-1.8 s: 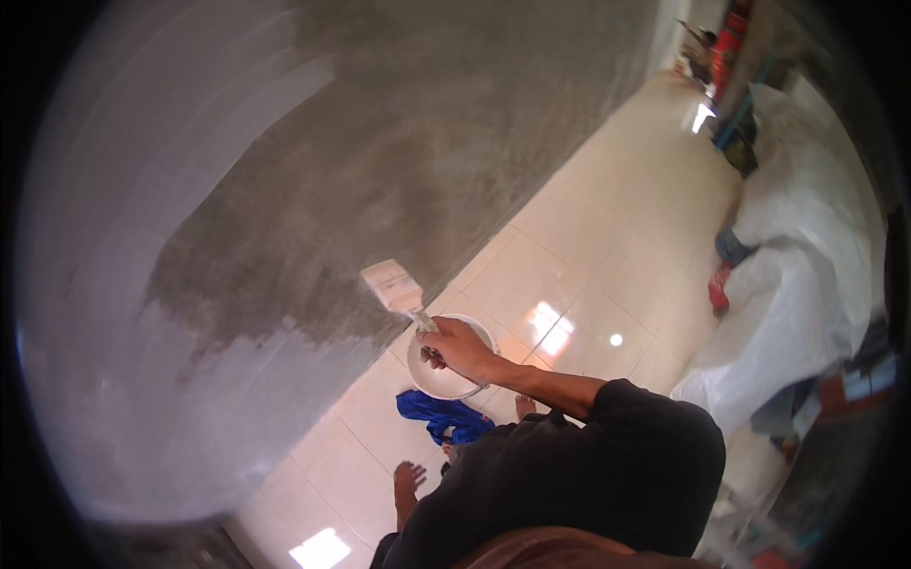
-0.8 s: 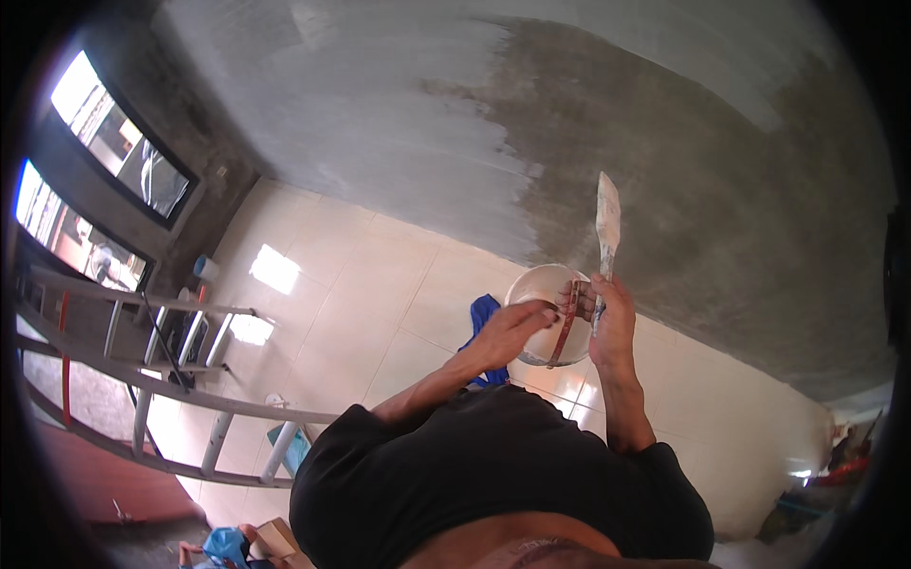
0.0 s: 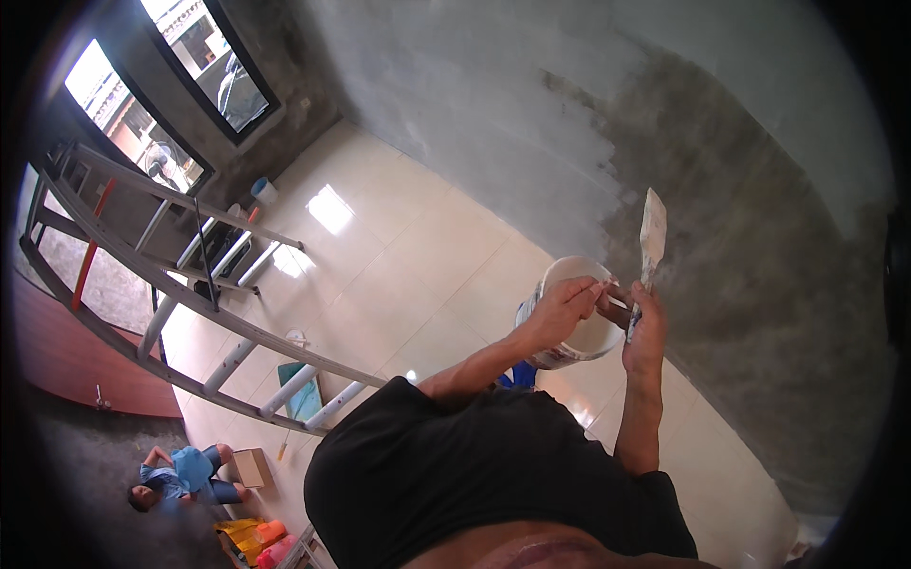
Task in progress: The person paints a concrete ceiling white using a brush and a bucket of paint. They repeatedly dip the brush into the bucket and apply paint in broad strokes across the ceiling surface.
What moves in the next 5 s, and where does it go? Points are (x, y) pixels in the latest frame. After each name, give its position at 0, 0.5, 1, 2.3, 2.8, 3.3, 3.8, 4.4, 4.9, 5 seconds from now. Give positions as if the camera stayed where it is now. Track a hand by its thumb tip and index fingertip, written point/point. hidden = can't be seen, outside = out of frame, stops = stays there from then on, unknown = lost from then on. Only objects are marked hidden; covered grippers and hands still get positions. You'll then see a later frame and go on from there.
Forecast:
white paint bucket with red print: (572, 313) (548, 300) (551, 305) (519, 296) (524, 293) (524, 299) (531, 298) (525, 303) stops
wide paintbrush: (651, 253) (643, 325) (565, 301) (555, 299) (542, 290) (554, 278) (564, 283) (538, 288) (557, 291) (544, 299)
left hand: (597, 285)/(601, 305) (557, 270)/(561, 287) (556, 263)/(557, 285) (546, 264)/(552, 286) (532, 253)/(536, 279) (525, 250)/(535, 275) (521, 250)/(529, 268) (517, 251)/(525, 268) (532, 255)/(536, 277) (535, 254)/(538, 278)
right hand: (640, 283)/(627, 279) (664, 366)/(672, 353) (597, 321)/(601, 312) (566, 308)/(574, 299) (568, 302)/(571, 296) (565, 292)/(571, 288) (574, 296)/(583, 291) (550, 306)/(558, 299) (568, 298)/(578, 292) (558, 303)/(567, 291)

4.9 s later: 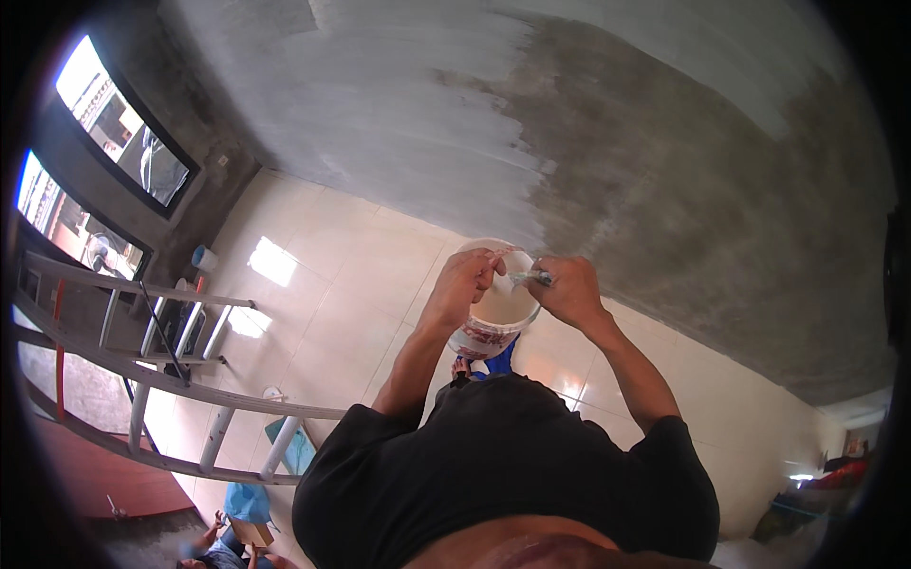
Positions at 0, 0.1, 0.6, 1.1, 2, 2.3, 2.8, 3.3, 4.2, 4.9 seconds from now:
white paint bucket with red print: (492, 300) (491, 297) (485, 298) (489, 294) (487, 294) (479, 287) (468, 276) (454, 275) (453, 274) (463, 274)
wide paintbrush: (518, 280) (508, 292) (506, 281) (510, 258) (498, 290) (502, 262) (501, 250) (476, 274) (480, 248) (478, 261)
left hand: (489, 255)/(498, 273) (492, 253)/(500, 273) (484, 251)/(494, 274) (477, 258)/(488, 274) (475, 248)/(485, 264) (468, 245)/(479, 260) (459, 238)/(469, 256) (453, 234)/(464, 250) (441, 237)/(452, 253) (449, 233)/(456, 249)
right hand: (530, 284)/(538, 276) (523, 291)/(527, 278) (522, 290)/(526, 280) (530, 276)/(532, 269) (517, 286)/(521, 276) (513, 274)/(517, 263) (510, 261)/(516, 252) (496, 265)/(500, 264) (491, 258)/(503, 258) (493, 262)/(499, 254)

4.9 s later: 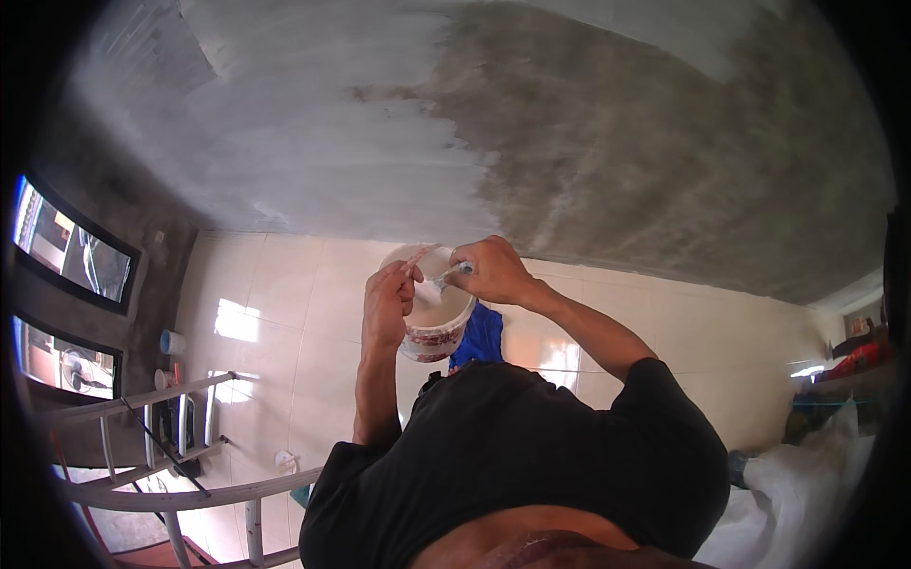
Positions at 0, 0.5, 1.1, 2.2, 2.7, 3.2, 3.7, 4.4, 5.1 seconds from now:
white paint bucket with red print: (430, 304) (417, 288) (430, 273) (410, 223) (372, 213) (373, 223) (371, 220) (377, 234) (373, 231)
wide paintbrush: (440, 283) (442, 253) (443, 264) (449, 208) (501, 59) (584, 44) (553, 29) (565, 30) (628, 37)
left hand: (403, 267)/(416, 281) (396, 254)/(409, 268) (403, 233)/(414, 248) (381, 189)/(391, 199) (344, 183)/(351, 191) (335, 188)/(344, 197) (338, 191)/(347, 199) (329, 200)/(340, 205) (319, 189)/(329, 195)
right hand: (455, 280)/(459, 270) (458, 264)/(467, 263) (460, 254)/(459, 244) (480, 209)/(484, 201) (528, 79)/(530, 77) (602, 64)/(610, 66) (543, 45)/(553, 45) (581, 46)/(590, 45) (611, 54)/(613, 56)

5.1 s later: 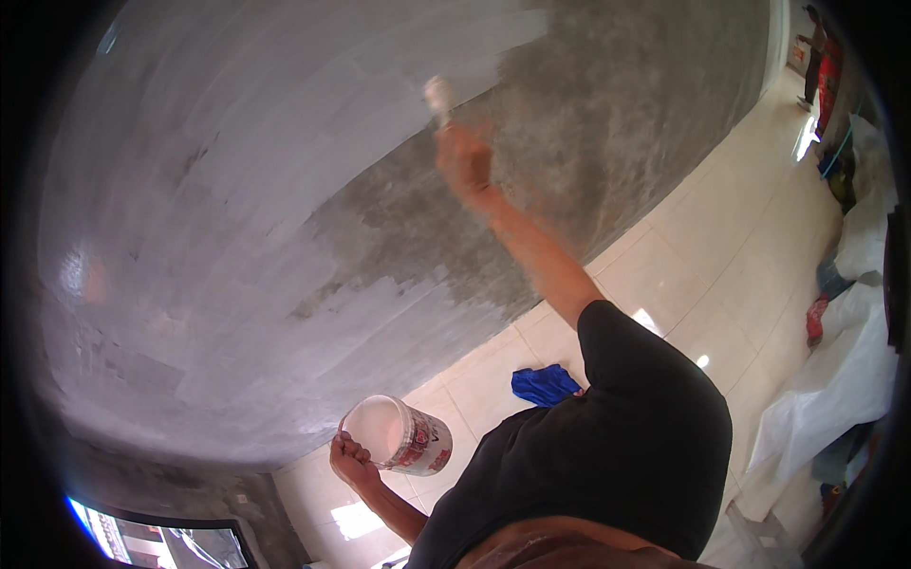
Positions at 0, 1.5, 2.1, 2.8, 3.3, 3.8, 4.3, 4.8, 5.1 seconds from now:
white paint bucket with red print: (397, 435) (394, 434) (392, 438) (395, 440) (395, 432) (391, 428) (369, 421) (381, 411) (386, 394)
wide paintbrush: (440, 105) (452, 105) (480, 91) (287, 258) (427, 283) (480, 343) (506, 306) (504, 308) (479, 261)
blue cloth: (545, 385) (545, 385) (545, 385) (545, 385) (545, 385) (545, 385) (534, 392) (523, 387) (503, 374)
left hand: (333, 436)/(344, 436) (329, 440)/(340, 439) (335, 445)/(346, 444) (342, 445)/(353, 445) (339, 435)/(351, 436) (320, 437)/(333, 439) (305, 414)/(317, 417) (339, 424)/(351, 423) (334, 415)/(346, 416)
right hand: (441, 136)/(444, 136) (477, 110)/(486, 104) (476, 110)/(487, 110) (304, 271)/(307, 260) (475, 277)/(473, 277) (550, 351)/(534, 357) (579, 356)/(559, 353) (566, 325)/(555, 326) (544, 255)/(532, 261)

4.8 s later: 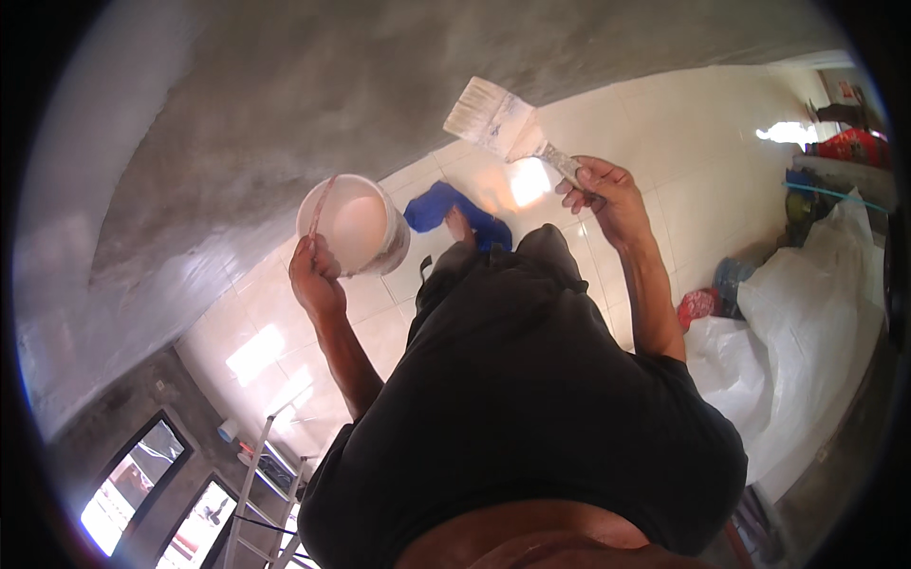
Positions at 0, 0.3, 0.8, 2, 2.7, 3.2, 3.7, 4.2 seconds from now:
white paint bucket with red print: (354, 225) (362, 206) (414, 217) (479, 259) (457, 281) (416, 283) (334, 290) (304, 318)
wide paintbrush: (524, 138) (510, 90) (517, 74) (475, 86) (371, 199) (322, 256) (268, 283) (257, 277)
blue cloth: (455, 213) (442, 195) (473, 150) stops
left hand: (307, 243)/(320, 240) (303, 232)/(318, 232) (354, 252)/(370, 253) (446, 269)/(469, 261) (425, 288)/(444, 281) (384, 290)/(395, 279) (324, 301)/(325, 292) (297, 324)/(306, 313)
right hand: (582, 171)/(563, 168) (578, 109)/(557, 107) (585, 75)/(563, 78) (533, 69)/(521, 78) (427, 195)/(417, 194) (364, 251)/(359, 252) (305, 282)/(304, 284) (284, 302)/(287, 303)

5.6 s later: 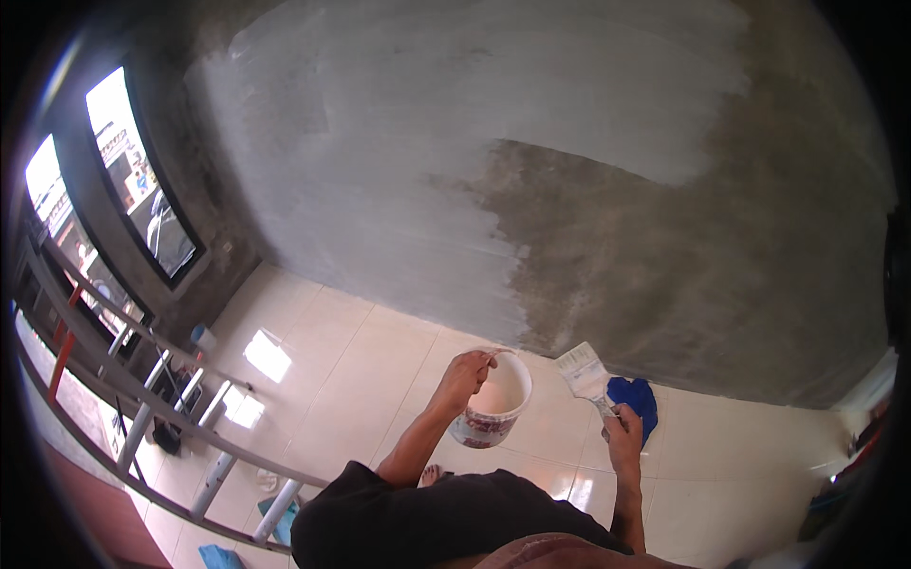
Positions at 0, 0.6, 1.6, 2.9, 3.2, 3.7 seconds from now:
white paint bucket with red print: (491, 398) (463, 380) (514, 358) (512, 369) (508, 367) (503, 366)
wide paintbrush: (594, 387) (550, 377) (519, 361) (523, 362) (530, 344) (530, 347)
left hand: (486, 355)/(493, 369) (469, 344)/(477, 356) (518, 320)/(522, 339) (504, 329)/(513, 344) (502, 333)/(511, 348) (493, 334)/(503, 346)
right hand: (607, 417)/(604, 419) (581, 395)/(583, 389) (533, 365)/(530, 367) (536, 365)/(539, 360) (539, 363)/(544, 360) (532, 370)/(539, 369)

